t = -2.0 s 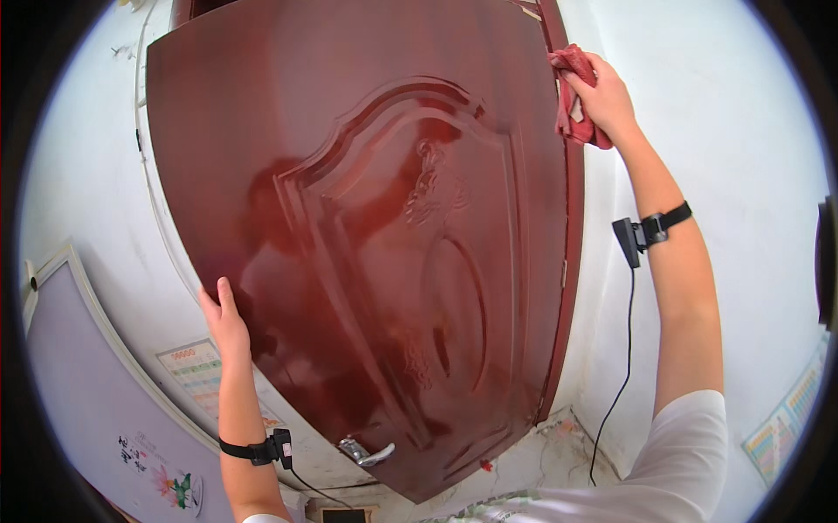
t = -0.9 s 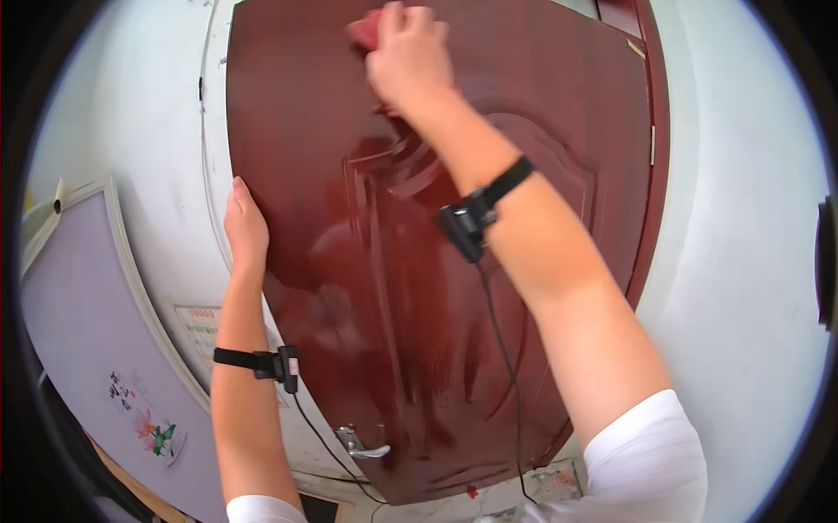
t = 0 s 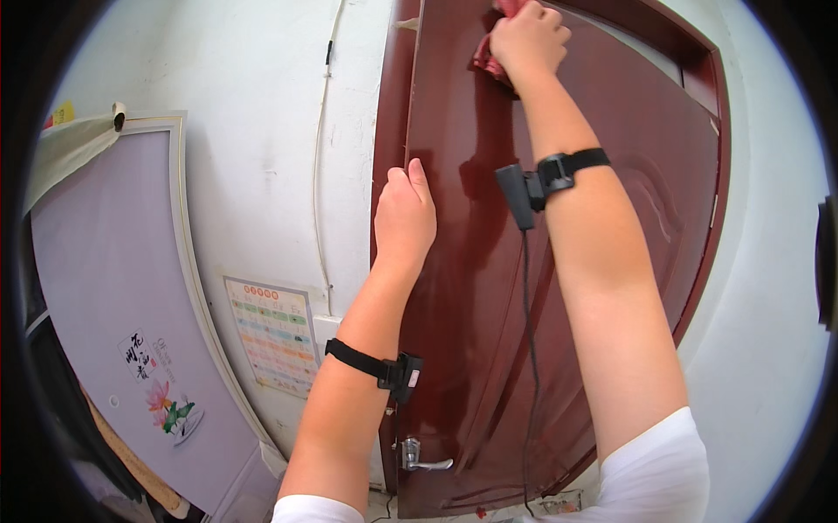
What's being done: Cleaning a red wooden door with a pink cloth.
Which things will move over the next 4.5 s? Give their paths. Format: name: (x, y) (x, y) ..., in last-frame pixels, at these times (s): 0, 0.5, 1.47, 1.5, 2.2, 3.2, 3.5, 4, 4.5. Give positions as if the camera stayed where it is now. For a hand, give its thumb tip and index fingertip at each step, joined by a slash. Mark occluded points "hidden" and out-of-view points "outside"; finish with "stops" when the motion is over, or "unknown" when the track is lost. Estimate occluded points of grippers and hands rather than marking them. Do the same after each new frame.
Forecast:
pink cloth: (498, 42) (463, 20) (695, 135) (694, 133) (620, 85) (569, 100) (690, 156) (687, 144) (467, 66)
red wooden door: (557, 261) (548, 259) (594, 278) (587, 275) (583, 264) (578, 249) (590, 254) (568, 267) (547, 257)
left hand: (416, 159)/(409, 186) (410, 159)/(401, 180) (484, 176)/(499, 131) (490, 181)/(508, 137) (511, 179)/(526, 134) (529, 219)/(541, 172) (468, 211)/(478, 166) (334, 199)/(311, 172) (377, 208)/(361, 172)
right hand: (506, 22)/(526, 8) (461, 12)/outside (699, 116)/(709, 102) (699, 118)/(711, 106) (618, 76)/(619, 39) (569, 93)/(572, 63) (692, 142)/(701, 118) (691, 129)/(705, 107) (470, 59)/(487, 28)

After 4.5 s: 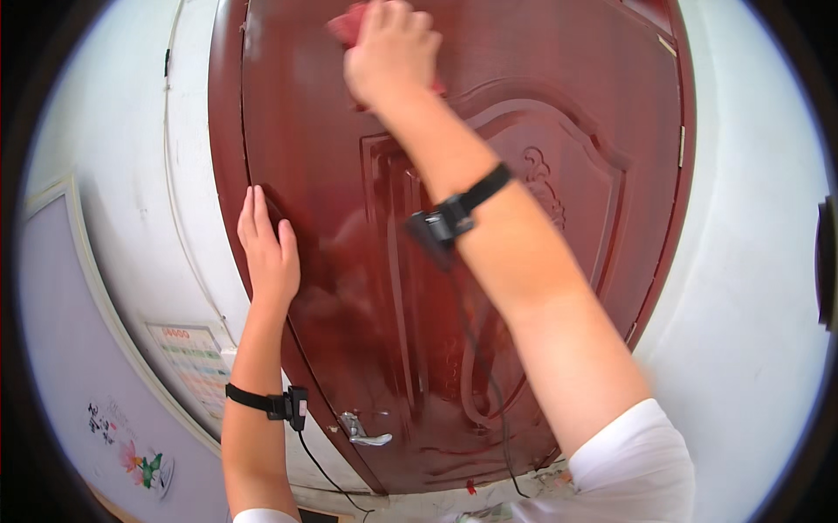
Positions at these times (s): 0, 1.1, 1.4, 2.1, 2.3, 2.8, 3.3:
pink cloth: (364, 42) (647, 115) (649, 111) (513, 10) (352, 13) outside (617, 29)
red wooden door: (471, 242) (500, 236) (491, 236) (514, 300) (505, 298) (510, 287) (510, 287)
left hand: (281, 220)/(258, 184) (283, 206)/(264, 164) (230, 204)/(200, 183) (305, 207)/(282, 160) (324, 215)/(296, 163) (336, 226)/(311, 174) (363, 183)/(353, 124)
right hand: (367, 34)/outside (651, 100)/(672, 89) (653, 94)/(671, 82) outside outside outside (622, 1)/outside

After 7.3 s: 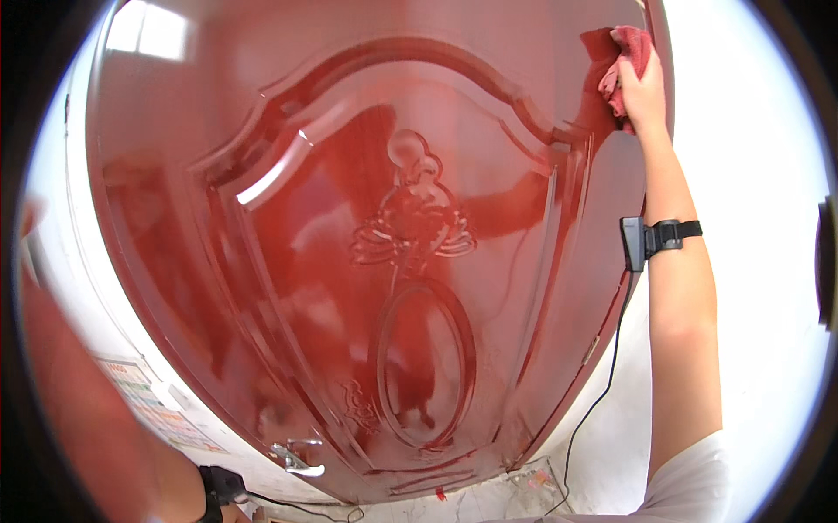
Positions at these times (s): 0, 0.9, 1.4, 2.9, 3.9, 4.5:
pink cloth: (622, 73) (504, 21) (535, 64) (609, 74) (649, 162) (699, 179)
left hand: (37, 276)/(91, 163) (440, 184)/(434, 129) (415, 181)/(426, 131) (443, 184)/(443, 131) (491, 196)/(465, 133) (455, 187)/(459, 134)
right hand: (623, 54)/(613, 31) (504, 26)/outside (528, 74)/(562, 26) (607, 77)/(628, 38) (643, 170)/(652, 139) (699, 177)/(705, 157)

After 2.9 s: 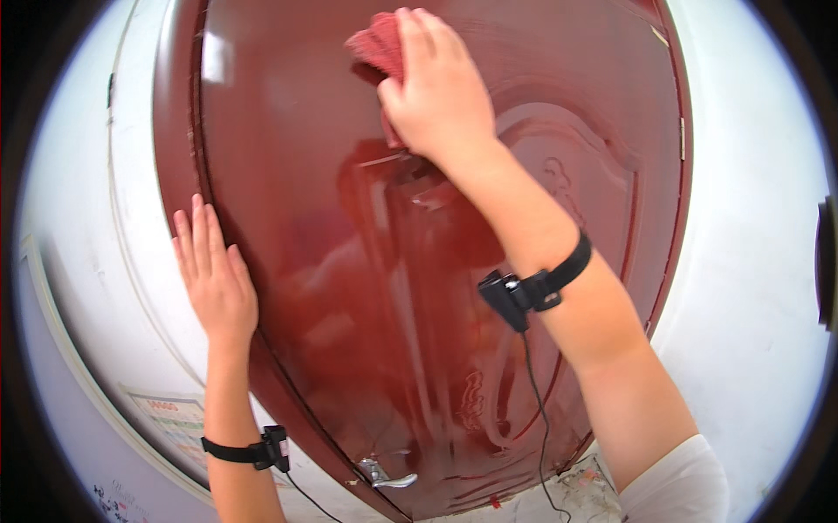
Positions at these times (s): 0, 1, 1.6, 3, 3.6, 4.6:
pink cloth: (389, 65) (472, 160) (600, 164) (420, 226) (444, 330) (390, 370)
left hand: (223, 243)/(207, 199) (231, 256)/(211, 201) (225, 246)/(214, 200) (236, 246)/(221, 196) (237, 248)/(224, 194) (243, 247)/(230, 195)
right hand: (389, 70)/(410, 9) (472, 171)/(463, 128) (601, 161)/(607, 134) (426, 222)/(412, 196) (448, 323)/(429, 312) (391, 377)/(380, 373)

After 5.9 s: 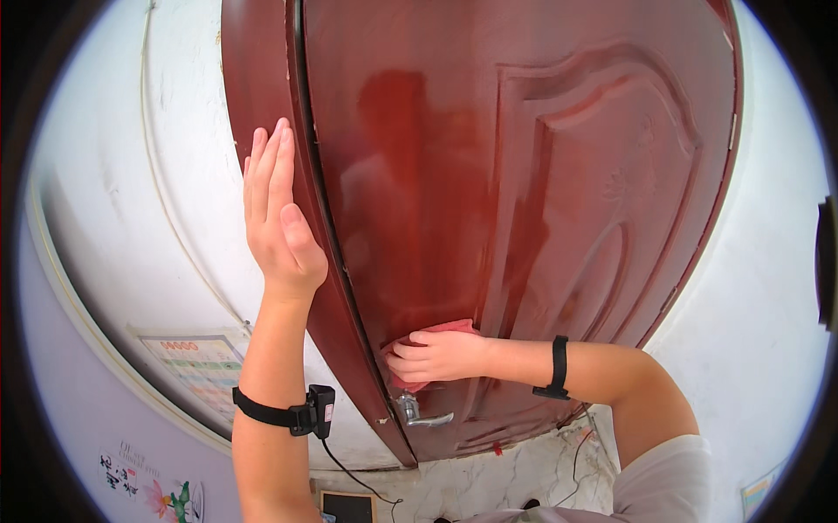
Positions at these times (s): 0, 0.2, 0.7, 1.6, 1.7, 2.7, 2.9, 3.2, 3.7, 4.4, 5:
pink cloth: (422, 356) (436, 284) (379, 158) (459, 301) (457, 276) (447, 373) (449, 394) (462, 349) (496, 158) (622, 81) (670, 166)
left hand: (283, 196)/(285, 125) (285, 196)/(287, 129) (291, 190)/(295, 124) (312, 204)/(345, 146) (309, 207)/(342, 148) (312, 189)/(351, 134) (306, 197)/(342, 139) (304, 200)/(338, 143) (298, 205)/(328, 145) (445, 187)/(482, 133) (527, 188)/(550, 137)
right hand: (415, 360)/(397, 355) (441, 278)/(424, 271) (394, 154)/(375, 121) (465, 297)/(443, 291) (469, 267)/(445, 258) (450, 377)/(431, 373) (449, 400)/(432, 399) (469, 347)/(449, 343) (499, 159)/(503, 115) (623, 82)/(641, 59) (670, 167)/(681, 142)

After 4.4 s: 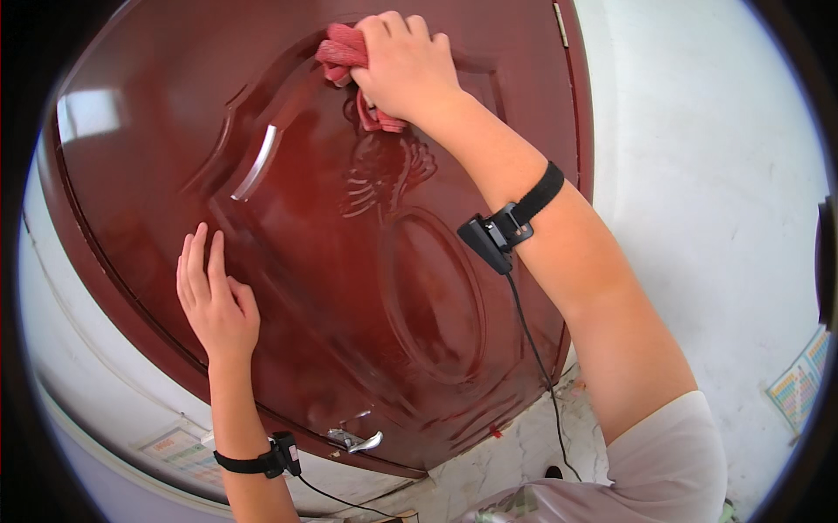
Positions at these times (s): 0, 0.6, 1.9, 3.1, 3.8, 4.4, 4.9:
pink cloth: (354, 68) (487, 110) (502, 88) (499, 225) (485, 120) (495, 183) (509, 300)
left hand: (221, 280)/(216, 229) (298, 235)/(280, 186) (295, 234)/(272, 191) (303, 225)/(282, 184) (313, 226)/(288, 184) (311, 218)/(289, 177) (310, 220)/(291, 178)
right hand: (355, 68)/(365, 29) (489, 111)/(487, 77) (513, 90)/(502, 58) (487, 239)/(509, 200) (485, 120)/(492, 79) (490, 182)/(503, 150) (505, 300)/(519, 274)

